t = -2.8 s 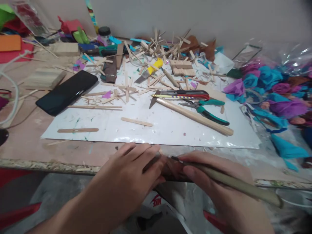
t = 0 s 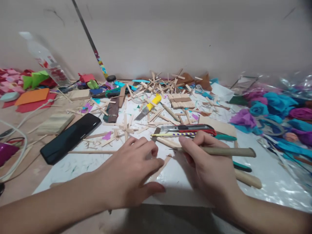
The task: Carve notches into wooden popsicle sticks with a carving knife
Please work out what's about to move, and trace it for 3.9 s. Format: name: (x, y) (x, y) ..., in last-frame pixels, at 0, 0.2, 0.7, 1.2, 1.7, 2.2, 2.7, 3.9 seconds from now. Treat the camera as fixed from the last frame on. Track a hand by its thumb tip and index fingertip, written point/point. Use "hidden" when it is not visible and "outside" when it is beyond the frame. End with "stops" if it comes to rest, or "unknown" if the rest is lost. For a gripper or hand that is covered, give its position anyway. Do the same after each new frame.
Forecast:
wooden-handled carving knife: (214, 151) (215, 149) (207, 154) (192, 153) (193, 151) (194, 150) stops
notched wooden popsicle stick: (160, 169) (161, 164) (156, 163) (159, 165) stops
left hand: (164, 183)/(160, 169) (161, 168)/(153, 171) (155, 165)/(160, 156) (163, 177)/(160, 150) (165, 180)/(163, 150) (165, 181)/(162, 151) (163, 175)/(160, 153) (163, 178)/(160, 152)
right hand: (177, 134)/(194, 156) (179, 131)/(195, 155) (174, 139)/(190, 161) (165, 146)/(181, 162) (163, 144)/(179, 163) (164, 146)/(177, 162) (166, 147)/(179, 161) (167, 143)/(180, 159)

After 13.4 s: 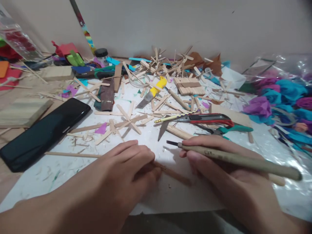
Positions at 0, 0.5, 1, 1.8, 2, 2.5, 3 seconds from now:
wooden-handled carving knife: (232, 158) (224, 162) (216, 155) (190, 146) (188, 145) (186, 145) (183, 146)
notched wooden popsicle stick: (167, 171) (164, 177) (162, 176) (163, 178) stops
left hand: (147, 180)/(157, 180) (138, 181)/(144, 191) (145, 177)/(149, 188) (143, 170)/(148, 185) (146, 170)/(147, 185) (145, 169)/(146, 182) (143, 168)/(145, 187)
right hand: (176, 149)/(182, 149) (182, 161)/(181, 164) (173, 155)/(179, 162) (166, 158)/(175, 165) (164, 159)/(172, 168) (161, 162)/(171, 167) (152, 170)/(169, 171)

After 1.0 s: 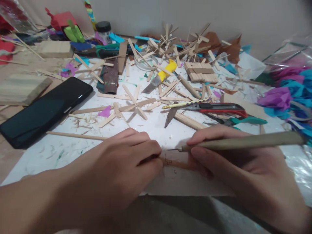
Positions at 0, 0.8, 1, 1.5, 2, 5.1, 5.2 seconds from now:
wooden-handled carving knife: (236, 143) (206, 132) (204, 131) (202, 131) (199, 131) (215, 143) (210, 143)
notched wooden popsicle stick: (169, 162) (169, 164) (168, 164) (170, 166) (168, 166) hidden (165, 167)
left hand: (152, 162)/(154, 173) (150, 155)/(153, 171) (152, 155)/(153, 170) (151, 155)/(151, 168) (148, 154)/(150, 171) unknown
right hand: (185, 141)/(189, 149) (177, 144)/(185, 152) (176, 144)/(181, 155) (172, 147)/(181, 154) (162, 154)/(178, 158) (171, 148)/(184, 164) (169, 148)/(187, 168)

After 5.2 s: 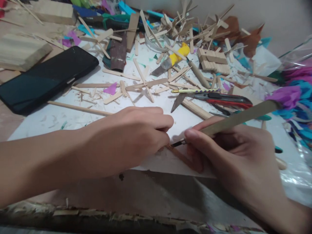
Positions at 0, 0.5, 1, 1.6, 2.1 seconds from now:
wooden-handled carving knife: (224, 124) (214, 120) (222, 121) (203, 112) (203, 115)
left hand: (159, 135)/(148, 155) (150, 134)/(147, 153) (157, 136)/(149, 154) (152, 136)/(150, 152) (154, 135)/(151, 151)
right hand: (179, 127)/(193, 149) (177, 124)/(190, 146) (182, 123)/(191, 141) (169, 128)/(183, 140) (179, 122)/(181, 134)

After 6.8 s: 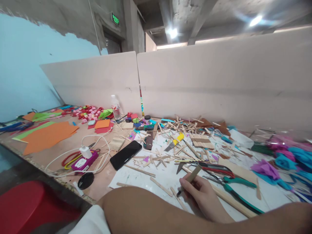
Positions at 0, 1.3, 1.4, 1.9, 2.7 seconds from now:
wooden-handled carving knife: (189, 180) (189, 179) (188, 178) (190, 178) (193, 174)
right hand: (179, 176)/(183, 187) (178, 176)/(182, 189) (178, 176)/(182, 189) (178, 176)/(182, 187) (180, 169)/(184, 180)

